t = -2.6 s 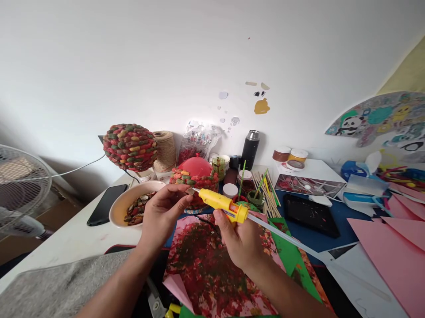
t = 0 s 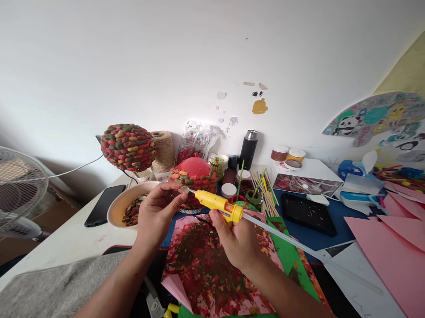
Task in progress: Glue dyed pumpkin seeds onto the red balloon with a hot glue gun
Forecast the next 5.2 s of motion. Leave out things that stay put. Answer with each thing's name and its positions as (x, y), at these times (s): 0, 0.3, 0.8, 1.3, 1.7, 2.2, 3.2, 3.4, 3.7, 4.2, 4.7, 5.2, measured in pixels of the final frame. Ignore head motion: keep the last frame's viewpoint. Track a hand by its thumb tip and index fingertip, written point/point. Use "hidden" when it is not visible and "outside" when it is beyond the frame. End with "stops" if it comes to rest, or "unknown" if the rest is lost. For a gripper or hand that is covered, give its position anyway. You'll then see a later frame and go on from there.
yellow hot glue gun: (218, 204) (219, 204) (216, 205) (224, 197) (234, 189) (237, 186) (225, 192) (223, 193) (221, 195) (218, 198) (211, 204) (204, 211)
dyed pumpkin seed: (185, 190) (185, 190) (183, 190) (137, 173) (173, 161) hidden hidden hidden hidden hidden hidden hidden
left hand: (187, 194)/(179, 188) (188, 194)/(179, 188) (187, 193)/(179, 188) (145, 177)/(130, 173) (176, 167)/(169, 161) (189, 170)/(192, 172) stops
right hand: (211, 210)/(213, 225) (211, 210)/(214, 225) (209, 212)/(211, 226) (219, 203)/(218, 221) (229, 194)/(224, 208) (232, 191)/(225, 203) (221, 198)/(219, 208) (220, 199)/(218, 208) (218, 201)/(217, 210) (215, 204)/(217, 216) (207, 210)/(212, 220) (200, 218)/(210, 225)

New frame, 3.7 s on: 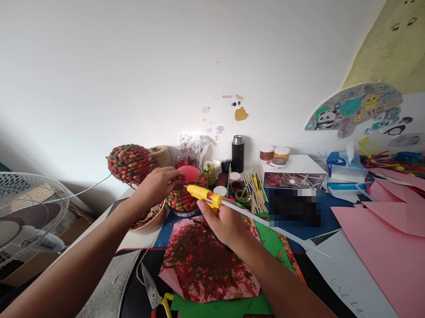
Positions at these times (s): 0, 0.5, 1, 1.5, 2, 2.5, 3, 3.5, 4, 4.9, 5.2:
yellow hot glue gun: (203, 195) (201, 198) (196, 204) (191, 211) (187, 215) (190, 214) (209, 193) (211, 192) (209, 194) (206, 197) (202, 202)
left hand: (180, 179)/(185, 179) (180, 179)/(183, 180) (180, 178)/(183, 180) (181, 177)/(182, 179) (181, 176)/(182, 180) (176, 177)/(178, 175) (184, 194)/(172, 171) (174, 197)/(168, 171) (178, 192)/(169, 172) (152, 186)/(154, 175) (132, 193)/(136, 194)
right hand: (199, 200)/(202, 209) (197, 202)/(202, 214) (191, 209)/(198, 218) (188, 217)/(198, 223) (182, 224)/(196, 226) (185, 219)/(196, 226) (202, 198)/(207, 212) (204, 196)/(205, 205) (201, 200)/(204, 207) (197, 203)/(203, 212) (193, 210)/(200, 218)

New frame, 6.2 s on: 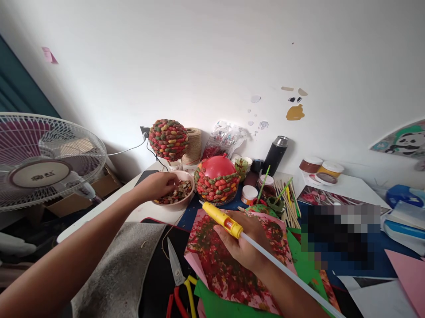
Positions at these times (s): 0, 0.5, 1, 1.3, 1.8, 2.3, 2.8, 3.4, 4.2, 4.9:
yellow hot glue gun: (222, 219) (219, 222) (232, 210) (230, 212) (244, 200) (246, 198) (240, 200) (246, 196) (250, 196) (245, 197)
dyed pumpkin seed: hidden hidden hidden hidden (229, 204) (234, 207) (230, 206) (237, 213) hidden hidden
left hand: (174, 186)/(175, 188) (183, 185)/(183, 186) (193, 186)/(185, 187) (194, 184)/(186, 183) (234, 211)/(224, 205) (238, 209)/(230, 209) (232, 211)/(226, 208) (237, 215)/(234, 217) (233, 224)/(233, 225) (219, 236)/(222, 240)
right hand: (217, 222)/(221, 228) (215, 226)/(218, 229) (225, 215)/(230, 228) (224, 216)/(227, 229) (236, 204)/(232, 216) (236, 202)/(232, 209) (234, 204)/(231, 214) (247, 197)/(231, 207) (250, 197)/(233, 206) (245, 200)/(232, 213)

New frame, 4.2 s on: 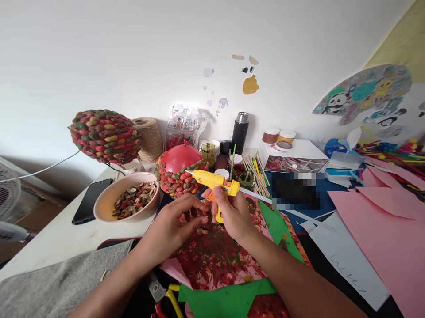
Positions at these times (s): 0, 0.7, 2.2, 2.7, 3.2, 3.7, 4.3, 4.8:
yellow hot glue gun: (216, 183) (212, 185) (207, 191) (213, 186) (224, 176) (218, 180) (220, 180) (226, 176)
dyed pumpkin seed: hidden hidden hidden hidden (201, 191) (196, 196) (207, 205) (221, 225)
left hand: (205, 217)/(205, 217) (197, 230)/(202, 232) (202, 211)/(195, 211) (201, 206)/(199, 205) (206, 196)/(201, 190) (198, 199)/(196, 193) (210, 210)/(210, 207) (224, 231)/(226, 226)
right hand: (214, 185)/(202, 197) (209, 189)/(202, 205) (196, 200)/(195, 200) (200, 193)/(204, 204) (231, 173)/(208, 190) (223, 177)/(203, 195) (223, 177)/(202, 191) (233, 171)/(210, 186)

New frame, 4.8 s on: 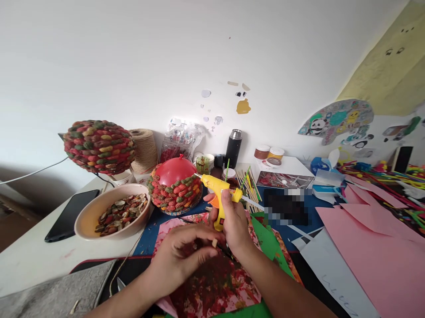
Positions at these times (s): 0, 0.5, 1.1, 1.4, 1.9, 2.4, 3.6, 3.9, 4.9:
yellow hot glue gun: (221, 190) (209, 200) (201, 208) (202, 207) stops
dyed pumpkin seed: (214, 242) (167, 194) (167, 194) (167, 194) (167, 195) stops
left hand: (218, 249)/(220, 242) (168, 198)/(164, 191) (170, 197)/(164, 190) (169, 198)/(163, 191) (170, 198)/(163, 192) (171, 200)/(164, 192) (172, 200)/(165, 196) stops
right hand: (228, 186)/(204, 200) (209, 204)/(195, 216) (198, 215)/(191, 231) (198, 212)/(194, 232) (200, 210)/(194, 227) (200, 210)/(198, 227) stops

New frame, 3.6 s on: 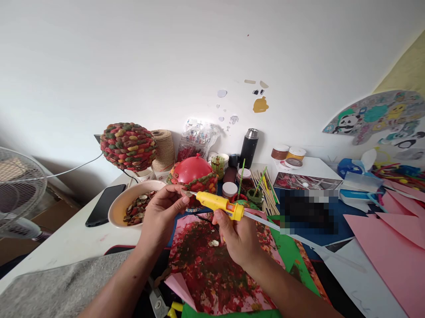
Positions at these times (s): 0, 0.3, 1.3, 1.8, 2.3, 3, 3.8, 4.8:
left hand: (191, 197)/(184, 192) (191, 197)/(184, 191) (190, 197)/(182, 192) (190, 197)/(183, 192) (190, 197)/(183, 191) (189, 197)/(181, 191) (188, 197)/(180, 191) (186, 200)/(189, 200)

